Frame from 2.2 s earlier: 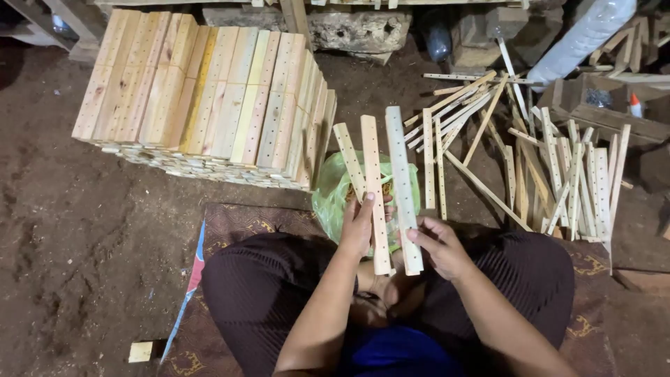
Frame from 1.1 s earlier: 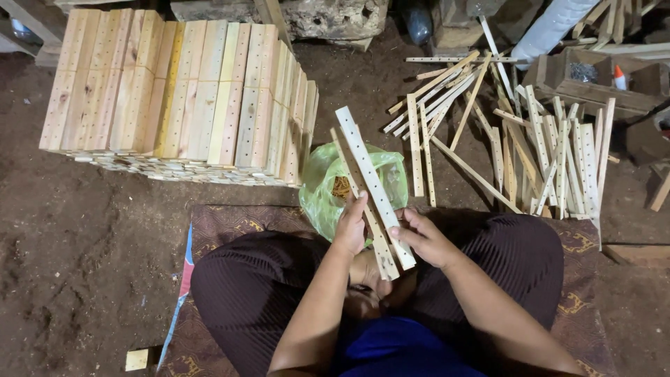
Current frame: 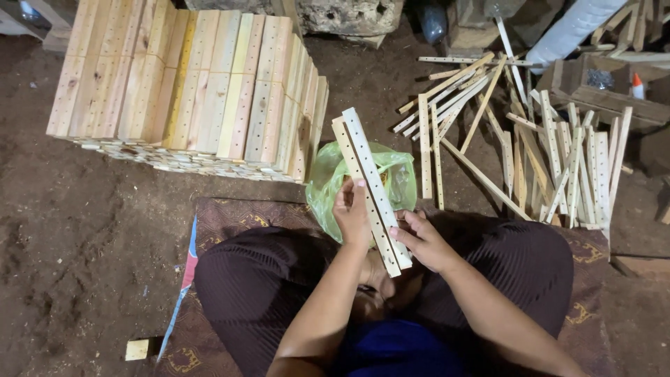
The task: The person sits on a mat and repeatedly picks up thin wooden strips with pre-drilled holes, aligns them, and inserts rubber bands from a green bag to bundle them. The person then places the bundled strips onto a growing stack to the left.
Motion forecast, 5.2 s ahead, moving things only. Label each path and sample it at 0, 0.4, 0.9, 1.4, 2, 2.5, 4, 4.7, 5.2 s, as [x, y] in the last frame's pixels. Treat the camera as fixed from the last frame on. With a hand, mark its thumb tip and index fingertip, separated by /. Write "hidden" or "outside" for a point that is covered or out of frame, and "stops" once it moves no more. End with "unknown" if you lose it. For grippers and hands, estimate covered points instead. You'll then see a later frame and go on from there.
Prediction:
bundle of drilled wooden strips: [372, 192] [373, 196] [355, 189] [350, 188] [356, 190] [357, 189] [359, 202] [375, 211] [401, 235]
left hand: [364, 182]/[357, 180] [380, 183]/[374, 183] [361, 178]/[355, 178] [352, 176]/[345, 174] [362, 183]/[353, 174] [367, 190]/[370, 186] [373, 205]/[372, 201] [392, 220]/[388, 221] [399, 260]/[398, 261]
right hand: [392, 234]/[388, 224] [390, 235]/[386, 229] [371, 280]/[379, 204] [361, 280]/[374, 211] [367, 290]/[382, 211] [365, 256]/[373, 248] [382, 204]/[382, 191] [397, 197]/[406, 191] [424, 182]/[425, 169]

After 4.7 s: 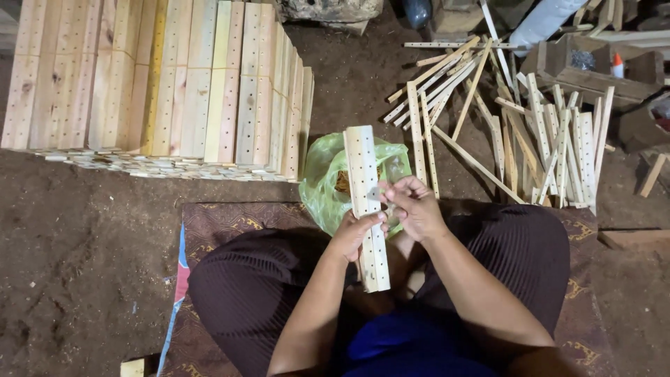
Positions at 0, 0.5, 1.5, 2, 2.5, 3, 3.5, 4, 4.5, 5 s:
bundle of drilled wooden strips: [366, 207] [394, 230] [379, 209] [390, 232] [424, 170] [418, 167] [424, 172] [425, 172] [427, 170] [430, 185]
left hand: [384, 215]/[380, 216] [394, 255]/[393, 256] [393, 222]/[390, 220] [408, 244]/[415, 233] [375, 208]/[374, 202] [387, 220]/[378, 214] [390, 220]/[383, 218] [392, 220]/[385, 219] [392, 220]/[384, 216] [391, 227]/[385, 221]
right hand: [388, 191]/[396, 184] [415, 174]/[415, 160] [409, 165]/[411, 144] [403, 149]/[405, 142] [487, 96]/[493, 105] [466, 117]/[445, 119] [451, 133]/[434, 138] [440, 156]/[418, 158] [442, 148]/[427, 149] [474, 120]/[459, 137]

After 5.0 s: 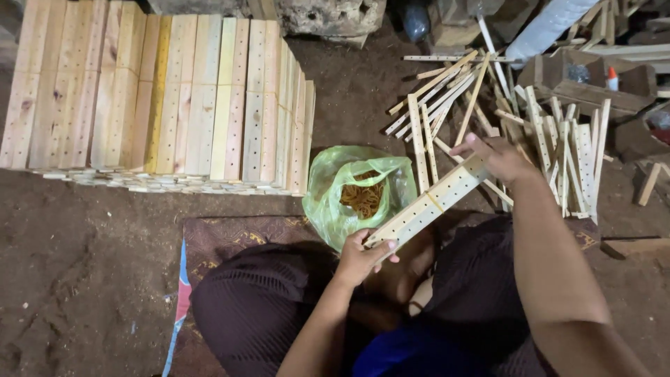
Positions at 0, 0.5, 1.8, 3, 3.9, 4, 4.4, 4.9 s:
bundle of drilled wooden strips: [431, 201] [412, 175] [114, 92] [176, 80] stops
bundle of drilled wooden strips: [419, 143] [419, 143] hidden [419, 137] [428, 159] [425, 152] [415, 146] [426, 175]
left hand: [394, 243]/[387, 237] [383, 229]/[378, 222] [138, 162]/[102, 172] [449, 210]/[435, 176] [440, 178]/[435, 175] [437, 168]/[431, 165] [431, 159]/[427, 156] [434, 192]/[431, 191]
right hand: [473, 137]/[458, 154] [439, 153]/[439, 148] [100, 105]/[112, 53] [421, 190]/[423, 182] [482, 168]/[496, 172] [481, 171]/[498, 170] [494, 164]/[503, 165] [487, 165]/[490, 162]

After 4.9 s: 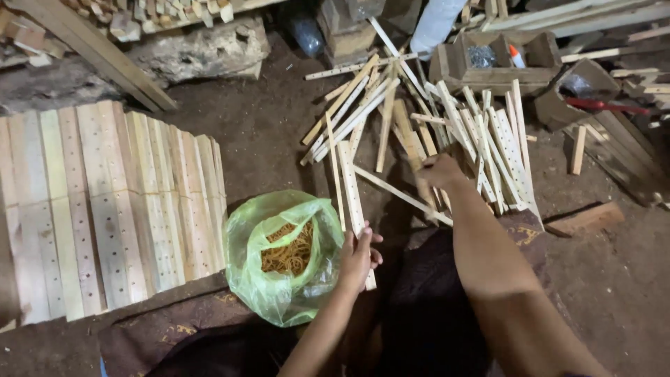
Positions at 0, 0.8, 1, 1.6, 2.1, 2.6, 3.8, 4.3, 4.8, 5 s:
bundle of drilled wooden strips: [356, 213] [354, 194] [357, 206] [352, 213] [343, 206] [349, 204] [322, 211] [347, 221] [379, 252] [391, 258]
left hand: [368, 231]/[368, 226] [365, 213]/[357, 208] [368, 223]/[365, 219] [367, 228]/[365, 222] [349, 218]/[359, 224] [344, 230]/[357, 226] [336, 227]/[331, 228] [358, 259]/[358, 255] [392, 292]/[393, 272] [399, 302]/[406, 281]
right hand: [422, 179]/[425, 172] [367, 200]/[368, 197] [411, 175]/[419, 174] [429, 187]/[439, 178] [389, 157]/[396, 153] [341, 211]/[354, 213] [346, 319]/[342, 222] [380, 217]/[368, 190] [373, 204]/[366, 202] [412, 175]/[371, 177]

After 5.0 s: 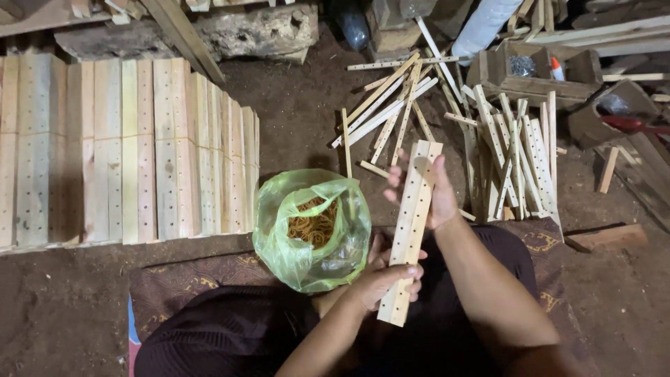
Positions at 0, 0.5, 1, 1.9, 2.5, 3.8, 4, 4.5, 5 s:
bundle of drilled wooden strips: [410, 232] [411, 233] [283, 186] [293, 218] [296, 221] [348, 279] [351, 283] [353, 292] [315, 257]
left hand: [414, 273]/[422, 256] [411, 259]/[425, 253] [320, 193]/[322, 192] [309, 240]/[311, 233] [315, 241]/[316, 238] [345, 315]/[339, 318] [349, 320]/[341, 318] [358, 319]/[355, 325] [325, 275]/[321, 273]
right hand: [441, 155]/[400, 154] [443, 146]/[405, 156] [418, 188]/[367, 188] [338, 225]/[342, 229] [336, 239]/[335, 235] [374, 223]/[387, 195] [382, 226]/[384, 212] [382, 222]/[398, 186] [378, 238]/[357, 243]

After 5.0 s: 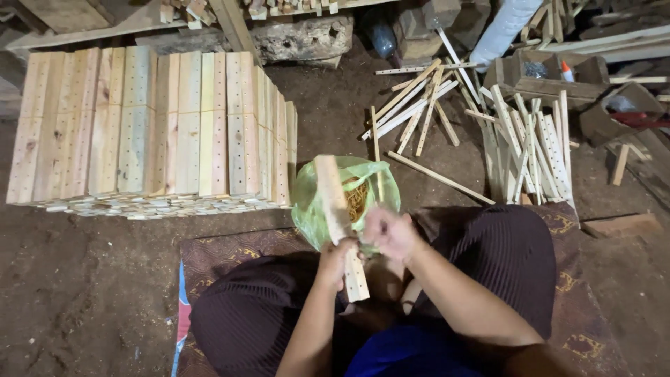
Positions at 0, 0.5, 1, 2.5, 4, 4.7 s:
bundle of drilled wooden strips: [341, 227] [377, 231] [386, 247] [389, 208] [363, 189] [192, 125]
left hand: [350, 242]/[346, 243] [388, 253]/[380, 261] [389, 271]/[389, 276] [386, 259]/[380, 261] [369, 241]/[367, 245] [209, 206]/[201, 209]
right hand: [397, 209]/[379, 213] [396, 170]/[408, 160] [392, 173]/[392, 168] [392, 181]/[385, 186] [379, 183]/[372, 190] [197, 108]/[212, 91]

